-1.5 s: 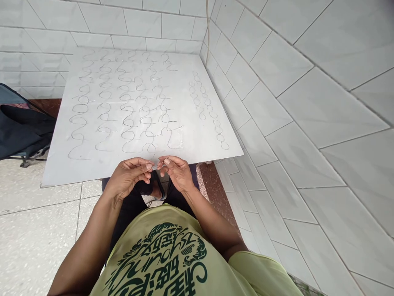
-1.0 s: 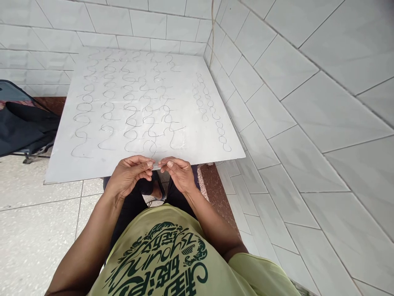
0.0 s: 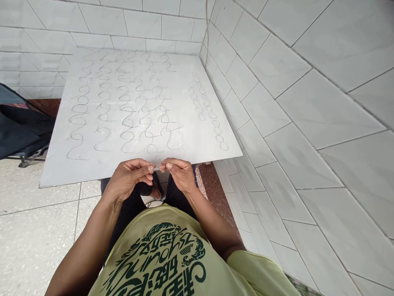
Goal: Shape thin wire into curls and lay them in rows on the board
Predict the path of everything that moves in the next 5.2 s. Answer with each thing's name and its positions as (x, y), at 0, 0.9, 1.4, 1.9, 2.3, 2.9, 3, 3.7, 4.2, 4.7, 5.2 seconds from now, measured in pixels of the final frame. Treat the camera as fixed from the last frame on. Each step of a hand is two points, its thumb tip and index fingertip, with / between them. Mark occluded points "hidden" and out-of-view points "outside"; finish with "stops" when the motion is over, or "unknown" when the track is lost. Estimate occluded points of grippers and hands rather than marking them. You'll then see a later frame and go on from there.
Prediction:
thin wire piece: (157, 169) (158, 169) (159, 168) (158, 162) (157, 157) (154, 164) (153, 164) (150, 161) (150, 163) (150, 166) (150, 174)
left hand: (156, 168)/(154, 167) (159, 167)/(156, 166) (159, 168)/(156, 166) (156, 161)/(156, 160) (149, 156)/(149, 168) (146, 157)/(150, 161) (145, 156)/(148, 161) (147, 150)/(149, 151) (148, 155)/(149, 155) (152, 155)/(155, 162) (153, 158)/(150, 171)
right hand: (166, 166)/(163, 164) (161, 169)/(162, 168) (168, 165)/(164, 168) (165, 166)/(160, 168) (170, 168)/(165, 170) (169, 173)/(165, 179) (169, 174)/(165, 179) (160, 172)/(154, 171) (158, 173)/(155, 181) (153, 175)/(155, 183) (154, 179)/(157, 187)

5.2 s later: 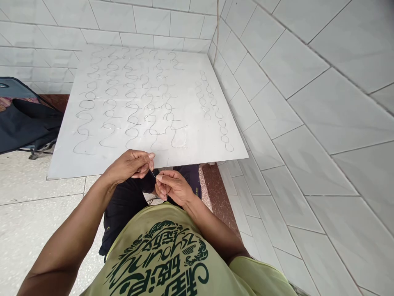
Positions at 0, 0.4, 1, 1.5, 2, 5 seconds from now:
thin wire piece: (153, 171) (152, 160) (151, 157) (154, 157) (161, 152) (180, 72)
left hand: (156, 155)/(153, 168) (150, 148)/(155, 152) (144, 150)/(145, 144) (149, 147)/(155, 152) (148, 139)/(155, 145) unknown
right hand: (157, 176)/(159, 185) (158, 170)/(155, 178) (160, 167)/(155, 175) (159, 168)/(155, 175) (169, 162)/(165, 171) (199, 80)/(198, 78)

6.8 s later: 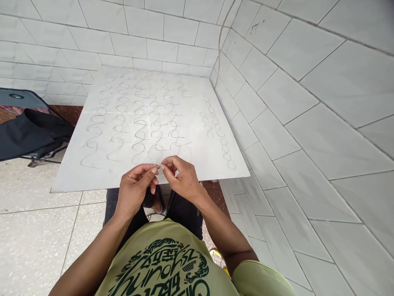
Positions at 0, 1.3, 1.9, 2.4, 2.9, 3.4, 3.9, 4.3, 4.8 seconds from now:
thin wire piece: (158, 168) (162, 171) (159, 168) (157, 170) (156, 171) (153, 172) (153, 176) (157, 182) (157, 182)
left hand: (158, 169)/(159, 168) (154, 182)/(163, 169) (152, 176)/(157, 174) (153, 176)/(157, 173) (153, 179)/(155, 171) (149, 176)/(151, 169) (152, 174)/(152, 172) (156, 175)/(157, 175) (156, 176)/(157, 176)
right hand: (164, 167)/(162, 168) (165, 170)/(165, 172) (170, 169)/(164, 172) (162, 173)/(159, 174) (164, 165)/(165, 169) (164, 169)/(164, 171) (161, 174)/(164, 175) (167, 175)/(165, 180) (168, 179)/(162, 183)

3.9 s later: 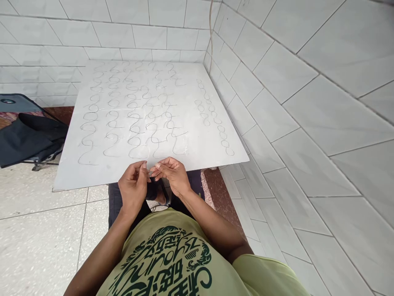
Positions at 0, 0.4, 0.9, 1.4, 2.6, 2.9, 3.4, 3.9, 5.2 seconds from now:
thin wire piece: (148, 168) (153, 173) (153, 173) (155, 175) (159, 177) (160, 175) (156, 170) (155, 161) (156, 161)
left hand: (147, 166)/(147, 164) (151, 166)/(152, 167) (151, 168)/(152, 168) (152, 175)/(152, 172) (159, 177)/(157, 175) (151, 166)/(159, 165) (146, 160)/(152, 160) (138, 151)/(151, 154) (148, 156)/(149, 151)
right hand: (156, 165)/(159, 167) (162, 165)/(161, 171) (163, 170)/(158, 174) (161, 178)/(159, 178) (163, 188)/(162, 185) (166, 188)/(165, 185) (165, 184)/(166, 185) (165, 181)/(166, 180) (163, 182)/(163, 182)

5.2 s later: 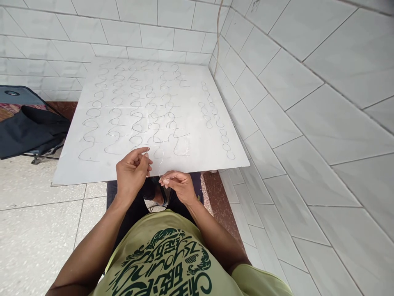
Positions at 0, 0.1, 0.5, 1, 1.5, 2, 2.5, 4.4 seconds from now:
thin wire piece: (158, 160) (156, 159) (162, 162) (167, 168) (168, 168) (167, 168) (180, 145) hidden
left hand: (149, 155)/(151, 150) (147, 152)/(149, 148) (145, 153)/(148, 150) (167, 165)/(166, 166) (168, 165)/(166, 164) (166, 165)/(164, 165) (163, 160)/(162, 158) (125, 186)/(123, 190)
right hand: (164, 182)/(163, 182) (163, 182)/(163, 182) (167, 176)/(167, 176) (172, 171)/(168, 173) (173, 168)/(168, 170) (172, 167)/(170, 170) (191, 143)/(188, 149) (211, 93)/(211, 95)

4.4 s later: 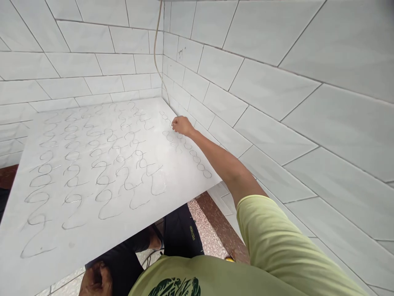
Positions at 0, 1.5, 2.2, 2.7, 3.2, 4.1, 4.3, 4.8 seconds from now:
thin wire piece: (172, 130) (164, 137) (133, 213) (136, 222) (135, 224) (132, 235) (131, 237) (132, 240)
left hand: (104, 263)/(103, 268) (108, 274)/(108, 272) (135, 223)/(135, 213) (127, 224)/(126, 223) (132, 229)/(131, 228) (120, 239)/(123, 227) (119, 239)/(120, 230) (127, 240)/(128, 235)
right hand: (172, 126)/(172, 128) (166, 135)/(165, 138) (138, 207)/(136, 210) (136, 206)/(138, 210) (135, 205)/(140, 213) (140, 226)/(143, 222) (141, 228)/(145, 225) (144, 240)/(139, 229)

